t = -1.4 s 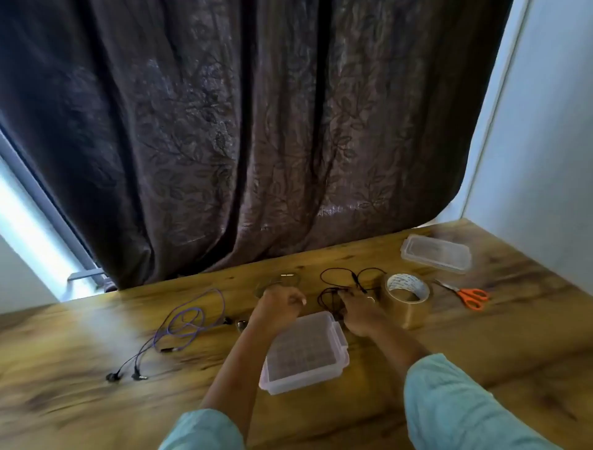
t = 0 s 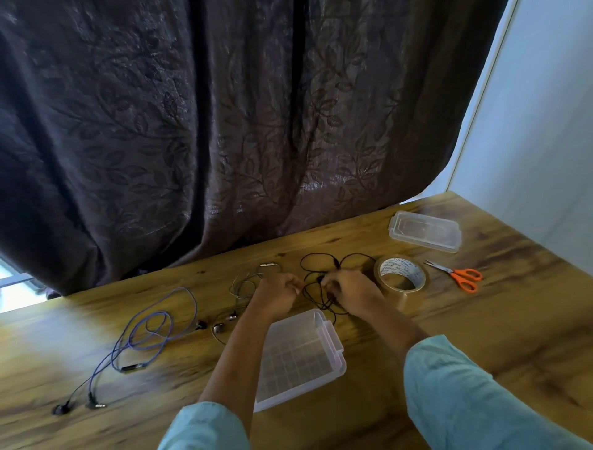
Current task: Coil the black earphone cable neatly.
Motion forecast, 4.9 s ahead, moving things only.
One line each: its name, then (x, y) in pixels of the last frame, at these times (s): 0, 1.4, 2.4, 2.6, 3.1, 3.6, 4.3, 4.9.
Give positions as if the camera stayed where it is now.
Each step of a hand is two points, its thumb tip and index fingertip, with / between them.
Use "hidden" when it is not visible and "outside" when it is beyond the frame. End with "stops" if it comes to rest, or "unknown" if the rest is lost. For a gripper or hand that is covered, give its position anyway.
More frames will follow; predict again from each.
black wired earphones: (324, 278) (320, 272) (348, 276) (352, 275) (338, 280) (342, 293) (359, 282) (350, 275)
left hand: (296, 288)/(306, 283) (309, 241)/(322, 246) (302, 264)/(310, 269) (277, 266)/(283, 272) (213, 255)/(223, 253) (142, 301)/(126, 304) (292, 260)/(305, 265) (293, 251)/(294, 234)
right hand: (331, 285)/(320, 285) (352, 247)/(352, 256) (357, 253)/(351, 265) (363, 238)/(368, 249) (351, 255)/(359, 270) (341, 292)/(349, 291) (327, 257)/(323, 260) (311, 247)/(310, 255)

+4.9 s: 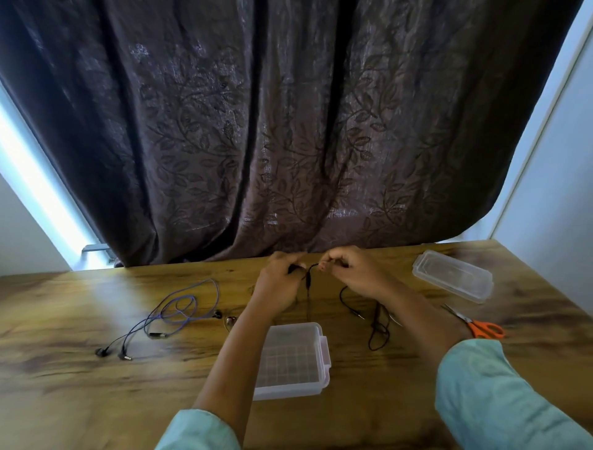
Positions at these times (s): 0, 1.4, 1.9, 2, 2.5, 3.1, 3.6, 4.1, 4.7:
black wired earphones: (347, 295) (348, 290) (320, 269) (322, 257) (412, 265) (433, 331) (434, 377) (438, 405) (454, 417)
left hand: (301, 264)/(307, 249) (308, 247)/(316, 262) (318, 202)/(328, 170) (331, 183)/(340, 151) (426, 154)/(453, 125) (431, 238)/(466, 247) (393, 305)/(366, 255) (379, 272)/(376, 279) (307, 277)/(320, 302)
right hand: (317, 262)/(314, 269) (343, 238)/(339, 251) (361, 229)/(354, 241) (356, 228)/(348, 241) (380, 231)/(384, 249) (405, 233)/(408, 251) (416, 263)/(410, 284) (405, 277)/(400, 278) (385, 293)/(365, 263)

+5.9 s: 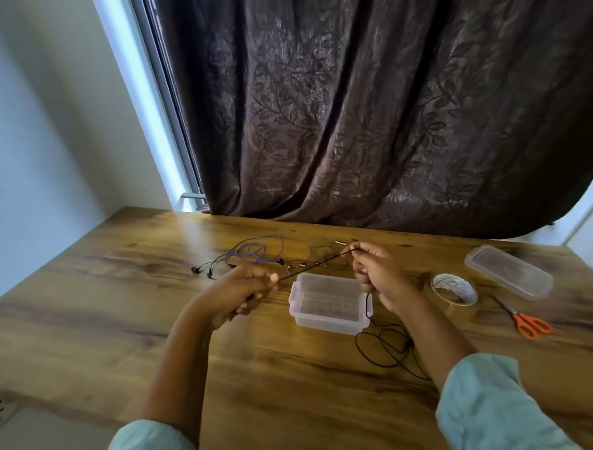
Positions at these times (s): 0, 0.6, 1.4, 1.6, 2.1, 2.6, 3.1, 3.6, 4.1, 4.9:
black wired earphones: (374, 327) (286, 284) (282, 258) (286, 277) (291, 274) (301, 274) (290, 249) (299, 276) (289, 266) (289, 273)
left hand: (282, 274)/(277, 290) (260, 242)/(261, 216) (275, 232)/(279, 208) (285, 258)/(294, 254) (292, 254)/(314, 241) (302, 275)/(311, 283) (284, 231)/(298, 212) (301, 270)/(313, 274) (287, 253)/(317, 244) (290, 267)/(302, 274)
right hand: (353, 251)/(342, 255) (289, 290)/(285, 295) (297, 275)/(286, 285) (297, 285)/(288, 294) (297, 259)/(292, 267) (302, 270)/(306, 283) (301, 267)/(289, 274) (310, 251)/(307, 264) (305, 246)/(298, 253) (296, 237)/(294, 244)

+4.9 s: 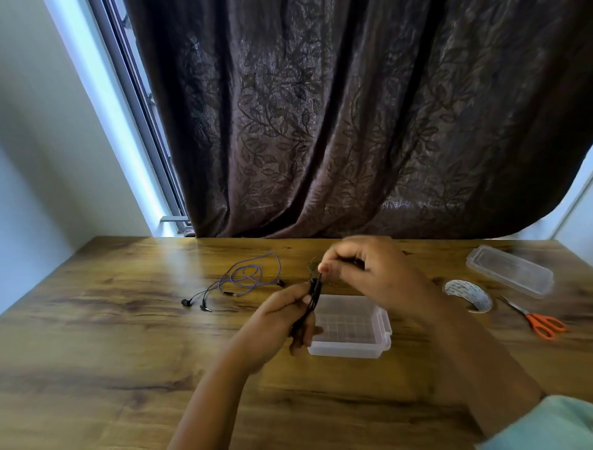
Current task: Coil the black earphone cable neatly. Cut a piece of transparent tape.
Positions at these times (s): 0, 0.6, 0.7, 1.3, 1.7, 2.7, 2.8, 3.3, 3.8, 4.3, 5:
black wired earphones: (309, 303) (272, 273) (270, 274) (298, 311) (290, 312) (293, 320) (290, 325) (290, 363) (290, 383) (294, 381) (301, 373)
left hand: (308, 296)/(321, 302) (266, 260)/(286, 236) (262, 257)/(280, 238) (291, 278)/(317, 291) (281, 271)/(305, 305) (299, 293)/(311, 307) (303, 298)/(312, 312) (288, 338)/(294, 349) (290, 364)/(291, 363) (287, 362)/(287, 344) (302, 333)/(309, 324)
right hand: (317, 263)/(315, 270) (297, 280)/(292, 288) (295, 292)/(289, 302) (289, 295)/(282, 298) (285, 297)/(282, 293) (311, 297)/(298, 289) (311, 301)/(299, 293) (290, 338)/(289, 349) (292, 356)/(288, 359) (299, 354)/(298, 333) (339, 342)/(332, 337)

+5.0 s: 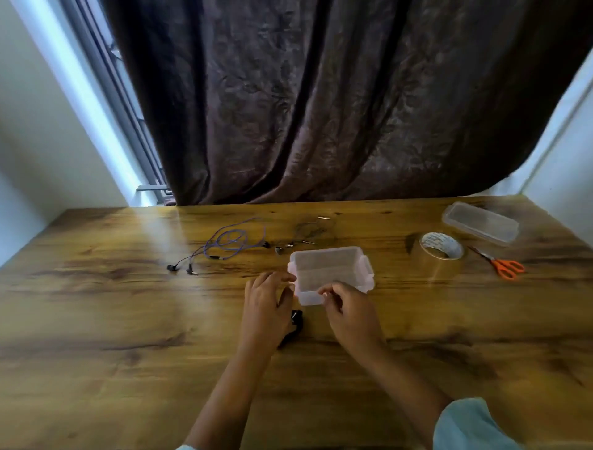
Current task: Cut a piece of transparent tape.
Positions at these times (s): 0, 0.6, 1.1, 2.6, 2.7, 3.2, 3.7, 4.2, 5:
roll of brown tape: (437, 256) (440, 244) (445, 228) (441, 209) (435, 211) (445, 206) (443, 204) (444, 213) (447, 244)
left hand: (289, 285)/(295, 276) (386, 268)/(373, 248) (424, 226)/(399, 214) (426, 198)/(433, 205) (417, 196)/(427, 203) (441, 205)/(443, 200) (436, 197)/(439, 199) (439, 211)/(444, 200) (445, 229)/(456, 228)
right hand: (324, 290)/(317, 287) (426, 247)/(427, 238) (443, 224)/(437, 224) (441, 207)/(426, 196) (439, 214)/(428, 191) (448, 198)/(450, 204) (446, 199)/(438, 205) (439, 210)/(429, 210) (447, 231)/(438, 215)

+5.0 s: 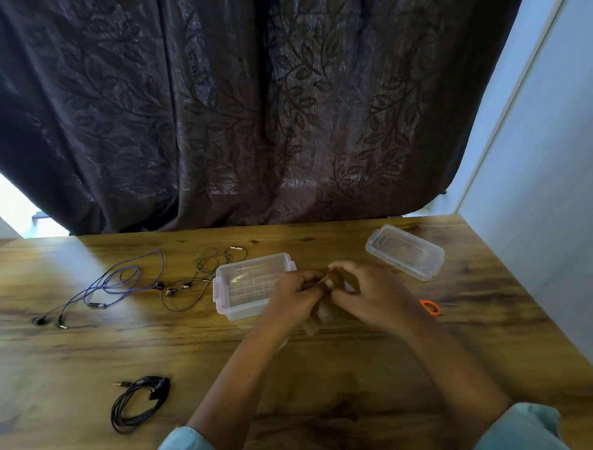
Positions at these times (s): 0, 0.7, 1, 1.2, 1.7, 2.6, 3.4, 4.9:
roll of brown tape: (326, 302) (336, 327) (335, 325) (334, 324) (333, 324) (338, 323) (341, 325) (325, 323)
left hand: (328, 280)/(339, 280) (331, 281)/(339, 290) (329, 277)/(336, 289) (326, 278)/(335, 289) (328, 276)/(333, 291) (330, 277)/(339, 288) (339, 278)/(346, 289) (315, 280)/(323, 285)
right hand: (325, 286)/(326, 260) (336, 307)/(342, 317) (332, 300)/(340, 313) (331, 299)/(339, 311) (327, 291)/(338, 309) (352, 305)/(350, 314) (341, 297)/(348, 312) (311, 293)/(313, 302)

